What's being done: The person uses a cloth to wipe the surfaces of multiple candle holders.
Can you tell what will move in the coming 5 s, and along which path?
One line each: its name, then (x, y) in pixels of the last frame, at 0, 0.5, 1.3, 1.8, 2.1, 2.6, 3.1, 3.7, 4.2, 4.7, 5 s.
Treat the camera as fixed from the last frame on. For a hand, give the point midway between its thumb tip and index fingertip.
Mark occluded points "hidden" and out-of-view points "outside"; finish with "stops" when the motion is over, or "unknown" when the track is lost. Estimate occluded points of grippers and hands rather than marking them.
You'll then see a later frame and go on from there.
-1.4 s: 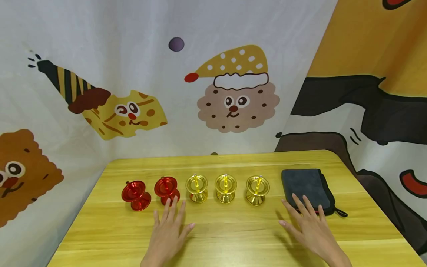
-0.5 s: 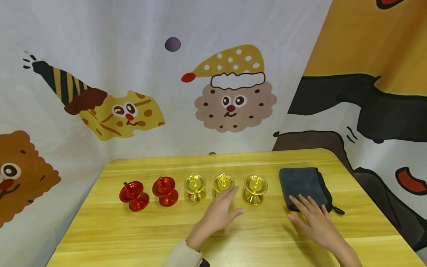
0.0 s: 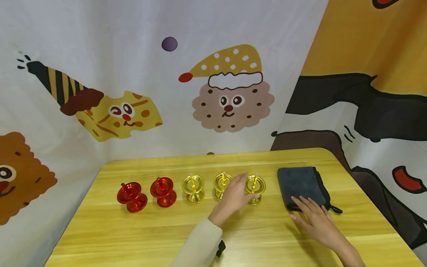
gold candle holder: (254, 188) (254, 188) (256, 191) (254, 191) (253, 192) (253, 193) (252, 196) stops
folded gray and pink cloth: (303, 188) (303, 188) (303, 189) (301, 189) (295, 188) (269, 192) (268, 194) stops
left hand: (254, 184) (256, 185) (257, 188) (257, 188) (256, 189) (259, 189) (257, 192) (259, 196) (260, 197) stops
right hand: (293, 208) (293, 194) (289, 191) (296, 190) (296, 182) (274, 185) (269, 196) (265, 198) stops

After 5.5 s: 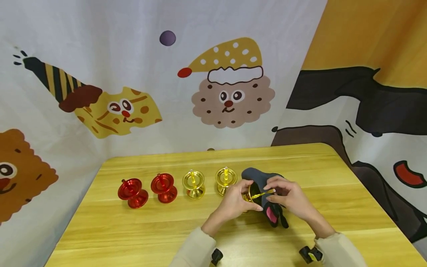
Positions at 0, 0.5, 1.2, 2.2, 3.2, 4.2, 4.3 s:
folded gray and pink cloth: (267, 194) (265, 195) (270, 197) (266, 201) (262, 200) (262, 204) (262, 204)

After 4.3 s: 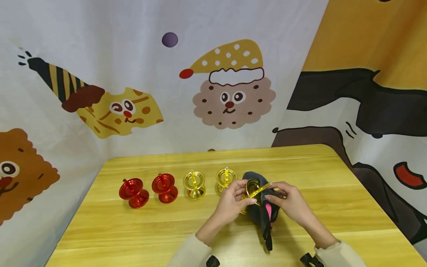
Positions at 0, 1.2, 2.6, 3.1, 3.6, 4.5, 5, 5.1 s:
left hand: (254, 191) (256, 198) (243, 182) (250, 185) (254, 194) (255, 197) stops
right hand: (267, 193) (265, 196) (276, 191) (266, 195) (269, 190) (266, 194) stops

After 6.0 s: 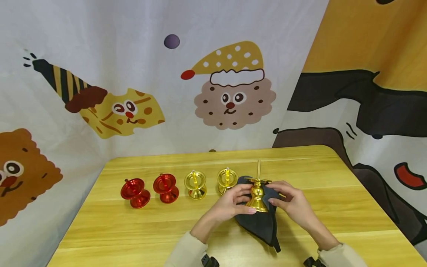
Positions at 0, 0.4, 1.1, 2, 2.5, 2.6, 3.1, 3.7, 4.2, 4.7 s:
gold candle holder: (258, 193) (254, 192) (255, 192) (257, 191) (252, 191) (252, 191) (255, 193) (254, 198) (252, 200) (250, 202)
folded gray and pink cloth: (260, 211) (262, 212) (257, 213) (258, 211) (262, 215) (263, 216) (256, 216) stops
left hand: (256, 198) (259, 200) (257, 197) (256, 197) (256, 199) (256, 199) (255, 197) (251, 199) (248, 191) (247, 191)
right hand: (268, 193) (265, 197) (267, 196) (269, 195) (262, 198) (263, 199) (267, 197) (265, 201) (264, 204) (264, 206)

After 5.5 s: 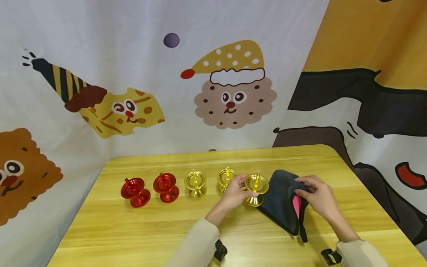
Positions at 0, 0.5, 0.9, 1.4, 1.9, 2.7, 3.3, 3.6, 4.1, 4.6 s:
gold candle holder: (256, 188) (254, 184) (257, 181) (257, 179) stops
gold candle holder: (227, 181) (227, 181) (227, 181) (227, 181) (227, 181) (228, 181) (227, 183) (229, 189) (240, 194) (240, 200)
folded gray and pink cloth: (284, 202) (288, 200) (290, 200) (289, 201) (288, 202) (287, 203) (285, 204) (282, 205) (267, 206) (257, 213)
left hand: (255, 185) (254, 182) (256, 179) (255, 176) (239, 183) (227, 177) (228, 180) (231, 185) (244, 191) (245, 197)
right hand: (298, 186) (302, 184) (306, 185) (303, 185) (302, 186) (300, 188) (298, 189) (295, 189) (275, 191) (258, 195)

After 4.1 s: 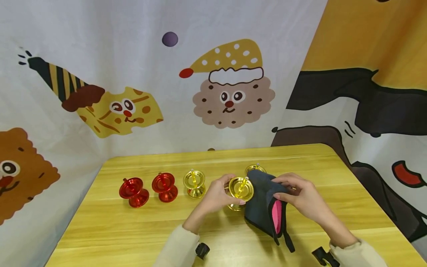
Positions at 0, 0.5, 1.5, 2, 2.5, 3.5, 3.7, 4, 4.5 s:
gold candle holder: (239, 193) (239, 199) (241, 199) (242, 200) (238, 202) (238, 205) (239, 205) (238, 204) (235, 198)
folded gray and pink cloth: (266, 205) (256, 212) (255, 217) (254, 218) (258, 207) (254, 219) (253, 219) (253, 218) (254, 200)
left hand: (243, 190) (244, 196) (249, 199) (249, 201) (243, 197) (244, 201) (245, 201) (245, 201) (238, 191)
right hand: (274, 190) (257, 194) (251, 201) (253, 202) (265, 192) (248, 207) (249, 208) (253, 205) (260, 191)

